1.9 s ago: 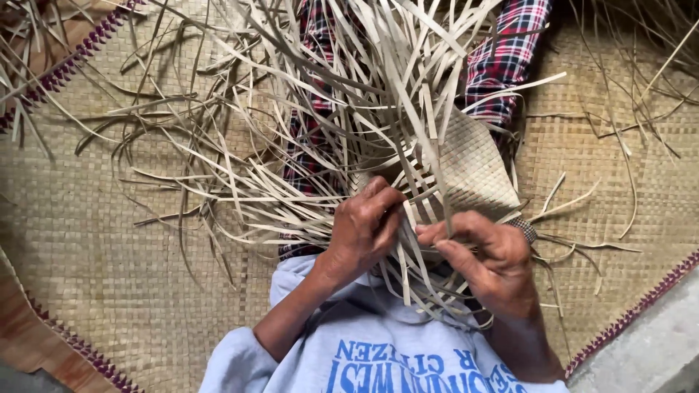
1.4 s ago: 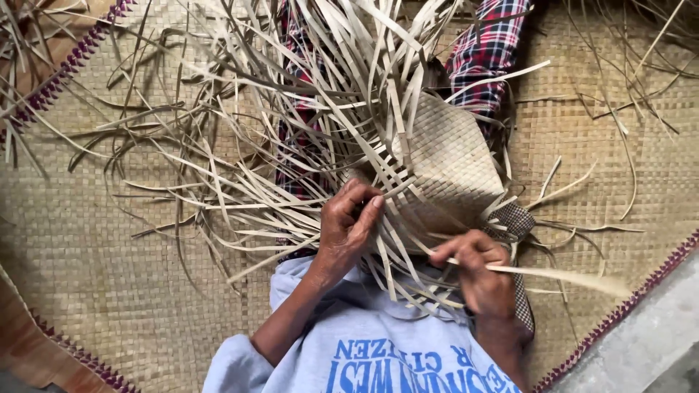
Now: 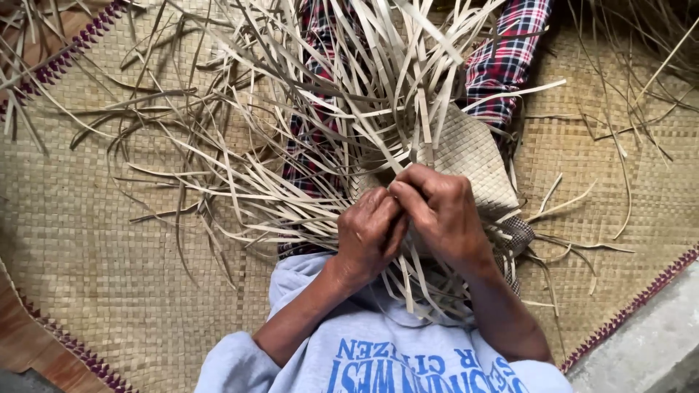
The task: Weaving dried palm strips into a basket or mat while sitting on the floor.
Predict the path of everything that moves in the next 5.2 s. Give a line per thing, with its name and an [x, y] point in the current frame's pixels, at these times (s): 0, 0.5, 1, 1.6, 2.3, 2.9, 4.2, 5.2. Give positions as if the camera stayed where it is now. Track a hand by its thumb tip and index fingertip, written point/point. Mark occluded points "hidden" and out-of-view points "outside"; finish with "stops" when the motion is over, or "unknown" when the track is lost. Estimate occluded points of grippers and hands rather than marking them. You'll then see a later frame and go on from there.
partly woven palm-strip basket: [439, 183] [435, 180] [426, 179] [418, 179] [426, 177] [423, 179] [415, 182] [423, 186]
left hand: [408, 206]/[402, 213] [405, 204]/[405, 194] [394, 198]/[399, 198] [393, 195]/[398, 196] [399, 194]/[402, 197] [400, 199]/[399, 204] [401, 193]/[403, 206] [413, 199]/[411, 203]
right hand: [394, 190]/[391, 199] [406, 252]/[415, 181] [479, 277]/[487, 216] [424, 213]/[420, 216] [432, 222]/[435, 221] [392, 183]/[392, 190] [444, 224]/[451, 235] [422, 207]/[424, 212]

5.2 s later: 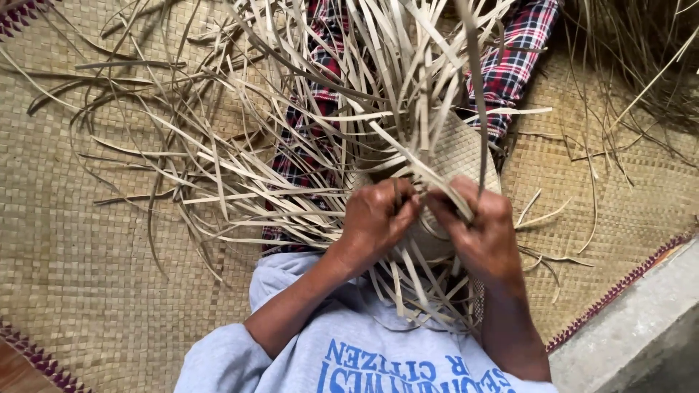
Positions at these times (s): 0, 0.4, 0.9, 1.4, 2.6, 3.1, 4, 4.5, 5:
partly woven palm-strip basket: [429, 186] [430, 183] [428, 185] [427, 185] [436, 191] [422, 190] [415, 187] [423, 189] [427, 191]
left hand: [418, 198]/[414, 202] [412, 192]/[414, 172] [409, 188]/[411, 190] [418, 186]/[415, 179] [372, 168]/[368, 181] [424, 195]/[384, 206] [410, 194]/[386, 177] [440, 201]/[439, 165] [399, 182]/[408, 190]
right hand: [427, 207]/[428, 212] [444, 207]/[452, 157] [433, 200]/[439, 203] [606, 285]/[615, 260] [492, 248]/[490, 241] [423, 182]/[416, 180] [421, 166]/[435, 172] [528, 205]/[524, 191] [551, 208]/[559, 157]

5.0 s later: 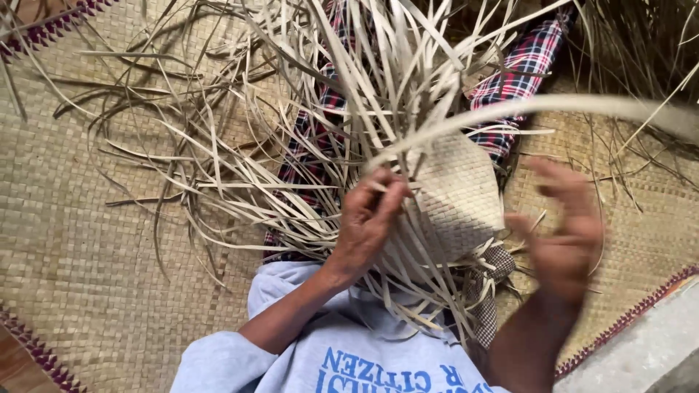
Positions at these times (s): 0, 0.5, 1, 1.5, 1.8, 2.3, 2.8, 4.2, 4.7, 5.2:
partly woven palm-strip basket: [428, 196] [405, 195] [405, 196] [410, 196] [409, 197] [412, 199] [410, 199] [413, 197] [407, 197] [401, 194]
left hand: [401, 187]/[409, 196] [200, 223]/[220, 233] [350, 187]/[335, 186] [373, 200]/[367, 211] [374, 205]/[370, 215] [380, 210]/[377, 218] [389, 215]/[385, 227] [383, 212]/[376, 229] [391, 222]/[388, 230] [380, 217]/[380, 220]
right hand: [552, 217]/[561, 167] [408, 220]/[425, 191] [411, 223]/[432, 193] [419, 229]/[439, 198] [421, 230]/[440, 198] [424, 230]/[443, 199] [430, 232]/[447, 200] [426, 223]/[433, 223] [411, 216]/[409, 210] [431, 223]/[422, 219]

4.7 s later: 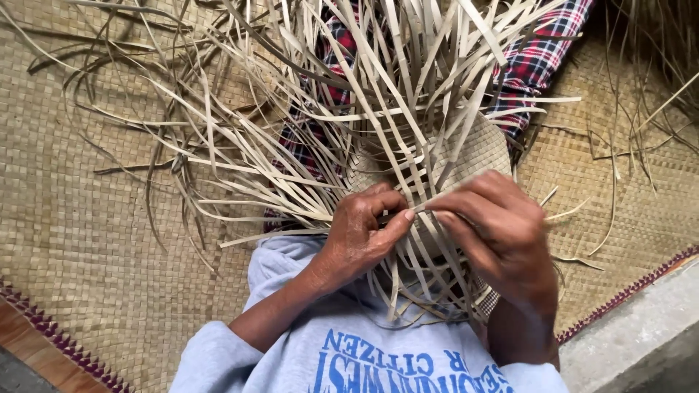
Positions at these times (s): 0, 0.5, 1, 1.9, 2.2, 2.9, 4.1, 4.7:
partly woven palm-strip basket: [430, 190] [425, 188] [436, 184] [442, 181] [447, 179] [435, 181] [425, 183] [431, 183]
left hand: [409, 215]/[406, 223] [397, 208]/[397, 211] [391, 203]/[390, 207] [403, 190]/[400, 207] [407, 195]/[400, 212] [406, 198]/[404, 208] [401, 188]/[405, 196] [412, 184]/[413, 192]
right hand: [436, 212]/[433, 205] [463, 226]/[455, 223] [440, 265]/[421, 264] outside [637, 268]/[625, 255] [422, 225]/[439, 222] [401, 164]/[409, 162] [434, 228]/[428, 225]

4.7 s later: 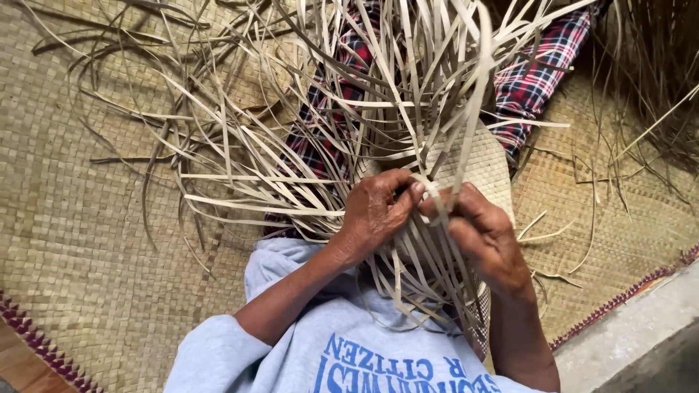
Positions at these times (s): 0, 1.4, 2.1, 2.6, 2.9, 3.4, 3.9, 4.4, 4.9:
left hand: [418, 188]/[417, 196] [420, 189]/[418, 199] [425, 194]/[425, 201] [425, 189]/[428, 192] [426, 196]/[426, 199] [436, 197]/[427, 209] [424, 191]/[424, 205] [427, 194]/[428, 200] [429, 192]/[430, 201]
right hand: [440, 228]/[433, 227] [436, 225]/[443, 238] [429, 193]/[428, 200] [444, 177]/[448, 176] [425, 186]/[427, 190] [426, 181]/[428, 170] [454, 227]/[450, 226] [439, 220]/[442, 227] [445, 197]/[442, 196]

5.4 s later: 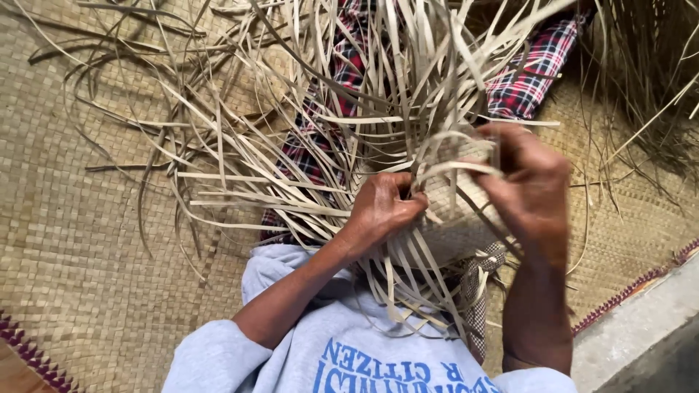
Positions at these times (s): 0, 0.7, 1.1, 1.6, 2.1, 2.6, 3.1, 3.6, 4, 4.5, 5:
partly woven palm-strip basket: [433, 190] [435, 187] [436, 188] [430, 188] [435, 188] [444, 194] [437, 193] [459, 198] [463, 199] [442, 195] [442, 194]
left hand: [424, 201]/[428, 197] [426, 197]/[428, 199] [428, 196]/[431, 201] [430, 197]/[427, 205] [425, 191]/[420, 207] [451, 198]/[441, 211] [429, 189]/[416, 209] [416, 248]/[420, 242] [250, 157]/[227, 125] [356, 157]/[353, 161] [410, 186]/[404, 194]
right hand: [462, 160]/[479, 132] [455, 204]/[478, 179] [473, 217]/[478, 211] [465, 160]/[491, 136] [461, 182]/[464, 186] outside/[686, 261] [681, 310]/[692, 328] outside [613, 248]/[680, 153] [431, 226]/[445, 182] [423, 221]/[433, 183]

